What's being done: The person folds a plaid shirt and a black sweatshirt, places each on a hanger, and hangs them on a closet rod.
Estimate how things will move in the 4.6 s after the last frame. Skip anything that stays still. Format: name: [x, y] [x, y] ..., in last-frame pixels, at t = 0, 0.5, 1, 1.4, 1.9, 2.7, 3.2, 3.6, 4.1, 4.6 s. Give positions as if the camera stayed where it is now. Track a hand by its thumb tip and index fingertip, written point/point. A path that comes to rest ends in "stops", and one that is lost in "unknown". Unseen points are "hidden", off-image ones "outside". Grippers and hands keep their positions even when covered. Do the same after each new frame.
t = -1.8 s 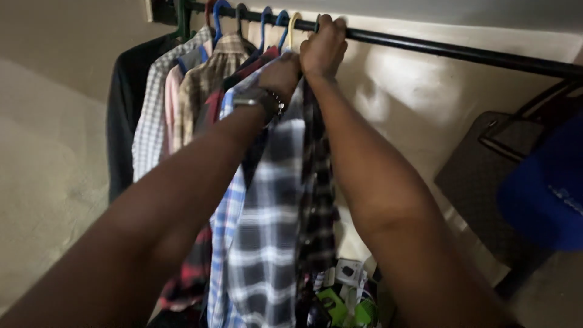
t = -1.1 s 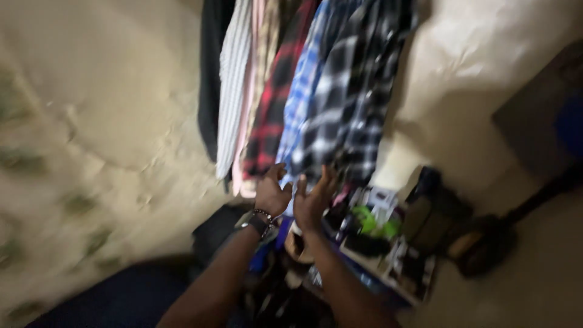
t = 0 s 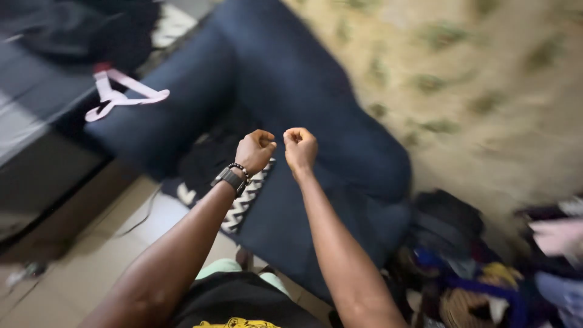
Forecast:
pink plastic hanger: [123, 93] [123, 93] [127, 82] [110, 78] [153, 65] [276, 152] [276, 147] [248, 165] stops
black T-shirt: [214, 159] [214, 159] [214, 159] [214, 159] [214, 159] [214, 159] [232, 136] [240, 121] [231, 121] [221, 135]
left hand: [274, 145]/[271, 138] [164, 128]/[162, 126] [109, 104]/[108, 105] [106, 92]/[103, 91] [115, 48]/[105, 40] [227, 135]/[217, 114] [230, 131]/[227, 130] [229, 79]/[234, 84] [248, 92]/[257, 93] [262, 82]/[262, 87]
right hand: [285, 133]/[285, 134] [176, 126]/[178, 126] [147, 100]/[152, 96] [128, 102]/[129, 94] [169, 97]/[170, 96] [261, 164]/[271, 170] [251, 146]/[260, 154] [271, 115]/[277, 116] [253, 82]/[255, 78] [255, 109]/[273, 103]

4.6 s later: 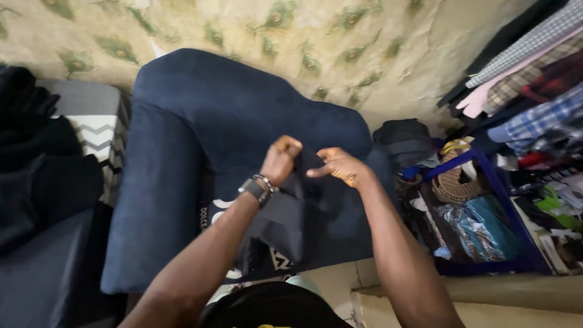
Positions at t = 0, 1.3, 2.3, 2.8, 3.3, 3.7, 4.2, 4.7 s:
black T-shirt: [284, 214] [367, 158] [330, 127] [330, 123] [308, 133] [295, 160] [273, 202] [273, 192]
left hand: [299, 144]/[300, 149] [328, 132]/[330, 127] [268, 86]/[263, 82] [262, 114]/[251, 110] [234, 92]/[233, 88] [208, 171]/[209, 159] [230, 239]/[223, 240] [267, 207]/[257, 197]
right hand: [311, 169]/[313, 154] [431, 94]/[426, 92] [406, 106]/[412, 98] [401, 89]/[393, 90] [388, 87]/[378, 97] [375, 149]/[372, 146] [325, 222]/[328, 219] [326, 193]/[329, 198]

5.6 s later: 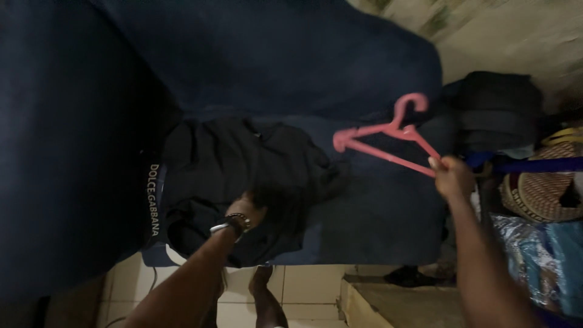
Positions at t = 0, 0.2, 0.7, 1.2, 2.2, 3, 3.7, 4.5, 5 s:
pink plastic hanger: [394, 141] [397, 144] [281, 188] [225, 147] outside hidden hidden hidden hidden
black T-shirt: [246, 182] [234, 198] [234, 198] [234, 198] [231, 197] [166, 186] outside outside outside
left hand: [265, 209]/[248, 194] [310, 177]/[290, 167] [266, 170]/[272, 176] [262, 157]/[260, 164] [232, 144]/[228, 136] [178, 53]/[184, 78] unknown
right hand: [425, 159]/[435, 171] [396, 184]/[389, 197] [318, 180]/[318, 174] [289, 153]/[290, 164] [320, 66]/[308, 80] outside outside outside/[365, 39] [176, 102]/outside

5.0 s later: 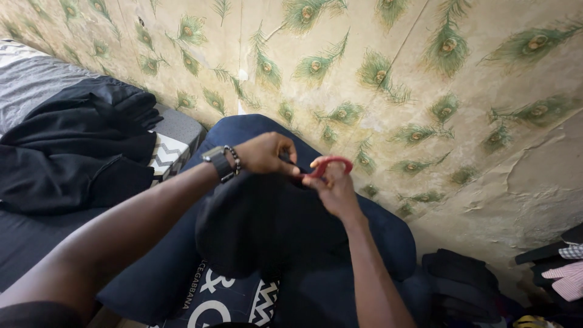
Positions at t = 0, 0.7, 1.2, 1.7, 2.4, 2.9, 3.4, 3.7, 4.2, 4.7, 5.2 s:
pink plastic hanger: [319, 170] [344, 172] [351, 167] [315, 155] [311, 143] [294, 134] [350, 163] [354, 165] [364, 169] [415, 166] [420, 173]
black T-shirt: [273, 223] [300, 223] [312, 231] [308, 223] [306, 202] [309, 202] [325, 225] [319, 223] [338, 216] [360, 219] [339, 211]
left hand: [296, 173]/[291, 162] [296, 175]/[289, 163] [332, 180]/[329, 171] [301, 155]/[300, 150] [301, 142]/[295, 139] [287, 134]/[284, 133] [340, 171]/[339, 165] [342, 162]/[321, 172] [334, 150]/[327, 153] [311, 161]/[304, 154] [310, 167]/[295, 155]
right hand: [304, 178]/[314, 168] [330, 182]/[332, 177] [334, 173]/[336, 170] [371, 211]/[377, 197] [385, 226]/[393, 213] [417, 218]/[426, 220] [343, 158]/[347, 159] [349, 161]/[358, 165] [364, 162]/[374, 166] [419, 157]/[426, 167] [412, 167]/[420, 176]

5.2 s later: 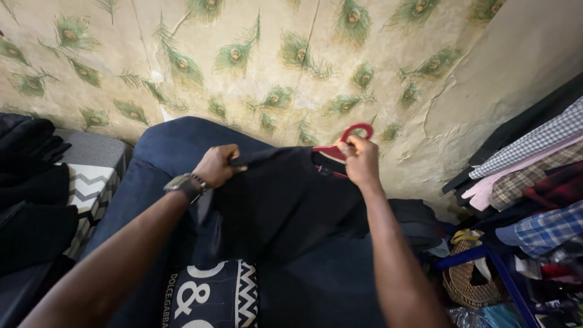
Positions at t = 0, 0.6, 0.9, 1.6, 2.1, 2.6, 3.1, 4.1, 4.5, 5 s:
pink plastic hanger: [342, 149] [299, 160] [297, 158] [287, 165] [378, 195] [521, 248] outside outside outside outside
black T-shirt: [282, 200] [280, 215] [275, 216] [278, 219] [328, 240] [426, 315] outside outside outside outside
left hand: [246, 168]/[229, 161] [277, 172]/[272, 167] [282, 170]/[282, 163] [280, 176]/[269, 175] [368, 211]/[359, 201] [482, 261]/[470, 257] outside outside outside outside
right hand: [334, 145]/[342, 151] [298, 157]/[304, 160] [298, 154]/[306, 156] [321, 182]/[331, 173] [398, 214]/[407, 198] [504, 244]/[509, 243] outside outside outside outside

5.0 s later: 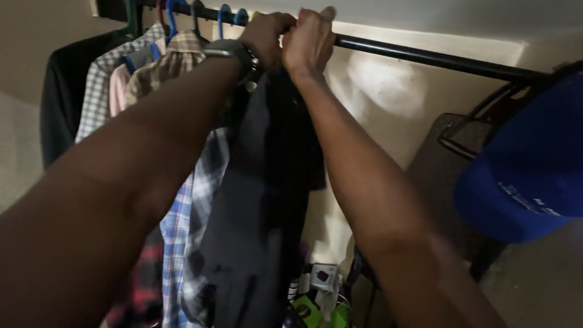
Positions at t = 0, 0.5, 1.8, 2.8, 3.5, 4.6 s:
pink plastic hanger: [304, 8] [299, 36] hidden hidden hidden hidden
left hand: [289, 49]/[297, 21] [265, 83]/[267, 32] unknown
right hand: [296, 20]/[300, 18] [277, 57]/[292, 44] unknown

